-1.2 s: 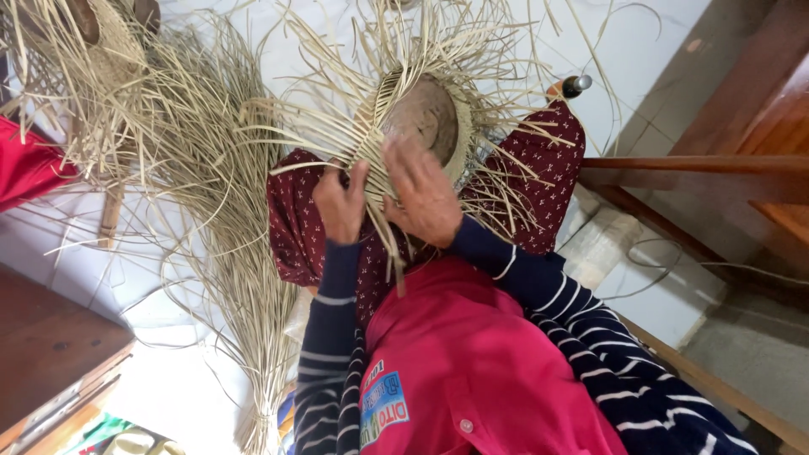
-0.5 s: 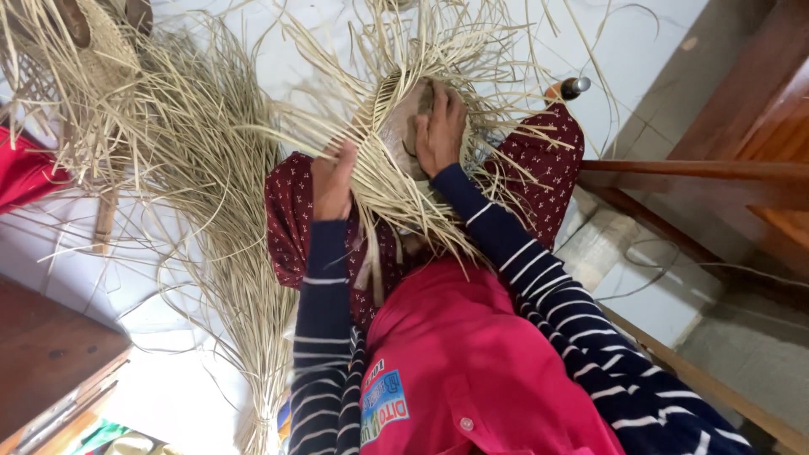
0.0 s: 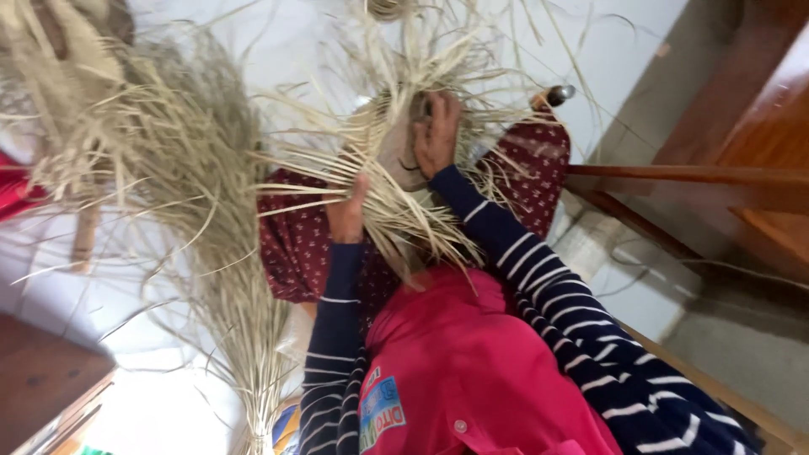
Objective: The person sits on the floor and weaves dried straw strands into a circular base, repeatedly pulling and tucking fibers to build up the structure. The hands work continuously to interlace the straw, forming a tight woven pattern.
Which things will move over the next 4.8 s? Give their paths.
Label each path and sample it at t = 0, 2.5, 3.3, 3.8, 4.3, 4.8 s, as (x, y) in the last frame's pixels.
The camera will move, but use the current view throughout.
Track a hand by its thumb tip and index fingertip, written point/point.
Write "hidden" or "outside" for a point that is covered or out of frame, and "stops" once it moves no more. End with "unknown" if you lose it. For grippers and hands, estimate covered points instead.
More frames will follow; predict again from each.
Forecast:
partly woven straw piece on round wooden mold: (402, 145) (398, 186) (398, 186) (398, 186) (382, 154) (373, 153)
single dried straw strand: hidden hidden (369, 111) (369, 154) (335, 205) (358, 231)
left hand: (368, 180)/(346, 166) (191, 253)/(160, 248) (204, 218)/(216, 210) (360, 162)/(358, 164) (304, 235)/(308, 236) (353, 247)/(354, 238)
right hand: (417, 119)/(425, 89) outside/(437, 12) outside (396, 107)/(362, 90) (367, 167)/(370, 167) (368, 168)/(366, 168)

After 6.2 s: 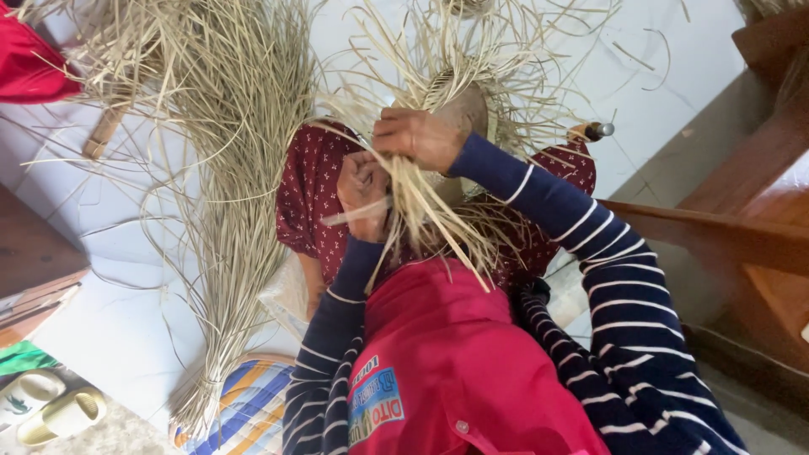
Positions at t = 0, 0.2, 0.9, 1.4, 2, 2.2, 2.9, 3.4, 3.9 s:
partly woven straw piece on round wooden mold: (436, 133) (439, 134) (440, 133) (442, 136) (445, 137) (445, 139) (445, 142) (448, 143) (453, 140)
left hand: (376, 165)/(377, 163) (386, 162)/(385, 157) (383, 156)/(383, 152) (377, 148)/(378, 144) (389, 147)/(389, 142) (390, 152)/(387, 155) (392, 144)/(390, 150) (400, 143)/(391, 136) (402, 140)/(376, 126)
right hand: (382, 148)/(381, 147) (385, 164)/(387, 151) (389, 178)/(392, 165) (383, 147)/(385, 136) (388, 135)/(394, 132) (398, 153)/(392, 148) (386, 127)/(383, 125) (394, 132)/(397, 132) (403, 133)/(400, 132)

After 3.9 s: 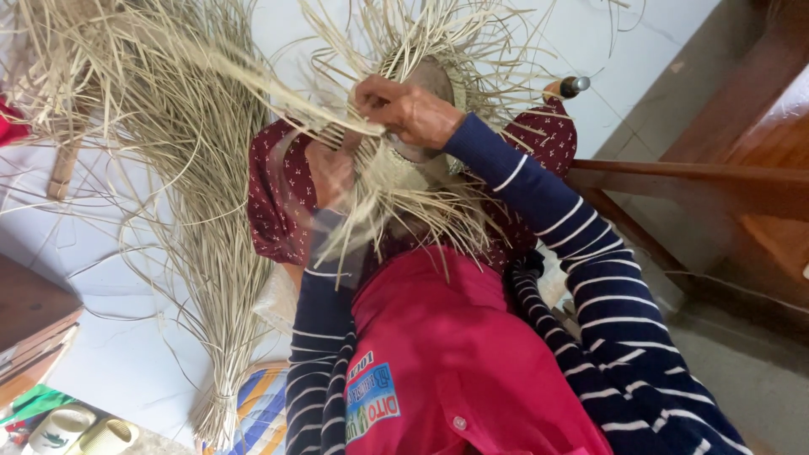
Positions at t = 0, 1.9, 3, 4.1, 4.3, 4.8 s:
left hand: (360, 126)/(333, 115) (317, 124)/(316, 101) (376, 104)/(345, 114) (360, 121)/(308, 111) (422, 166)/(415, 142) (454, 171)/(459, 167)
right hand: (361, 118)/(357, 117) (358, 106)/(364, 103) (376, 133)/(386, 129) (480, 169)/(471, 170) (465, 154)/(464, 163) (465, 164)/(466, 173)

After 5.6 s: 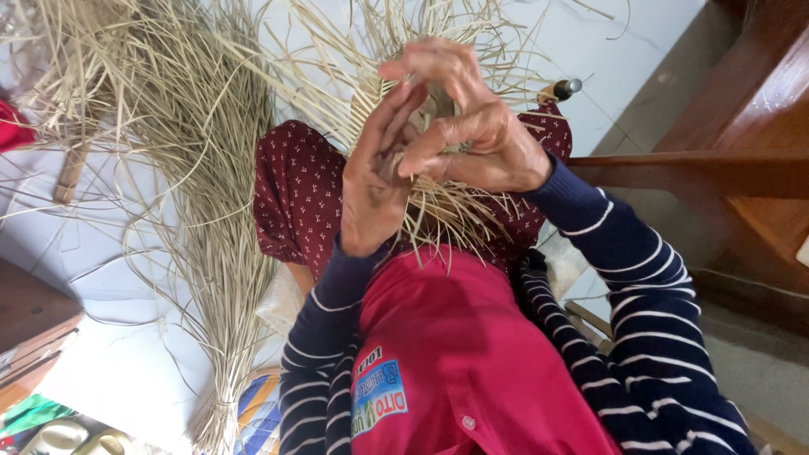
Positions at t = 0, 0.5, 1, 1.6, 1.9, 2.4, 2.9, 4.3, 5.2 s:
partly woven straw piece on round wooden mold: (410, 116) (410, 116) (410, 116) (410, 116) (394, 118) (394, 120) (396, 123) stops
single dried straw strand: hidden (415, 159) (567, 14) (338, 173) (321, 172) (353, 155) hidden hidden hidden
left hand: (424, 152)/(400, 90) (373, 149)/(372, 145) (134, 182)/(134, 165) (322, 177)/(328, 184) (280, 195)/(287, 189) (347, 162)/(336, 148) (348, 153)/(348, 163) (318, 182)/(337, 143) (347, 148)/(345, 159)
right hand: (412, 176)/(398, 171) (509, 204)/(499, 210) (773, 114)/(775, 82) (343, 167)/(348, 162) (356, 150)/(367, 145) (365, 147)/(373, 145) (388, 146)/(378, 140) (334, 136)/(339, 140) (352, 143)/(350, 152)

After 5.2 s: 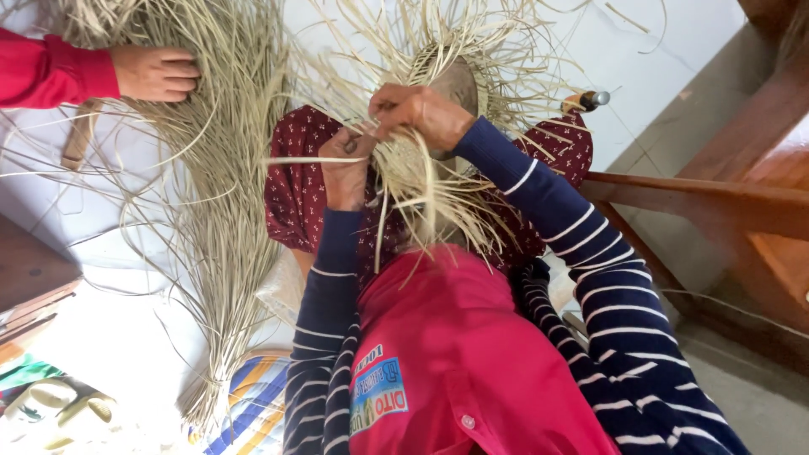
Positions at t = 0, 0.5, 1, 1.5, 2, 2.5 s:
left hand: (374, 134)/(372, 146) (374, 129)/(379, 119) (369, 133)/(367, 146) (374, 126)/(372, 138) (378, 134)/(380, 128) (375, 127)/(373, 139)
right hand: (381, 130)/(377, 139) (385, 126)/(380, 127) (363, 113)/(363, 113) (383, 113)/(368, 124) (377, 121)/(380, 117) (375, 108)/(370, 112)

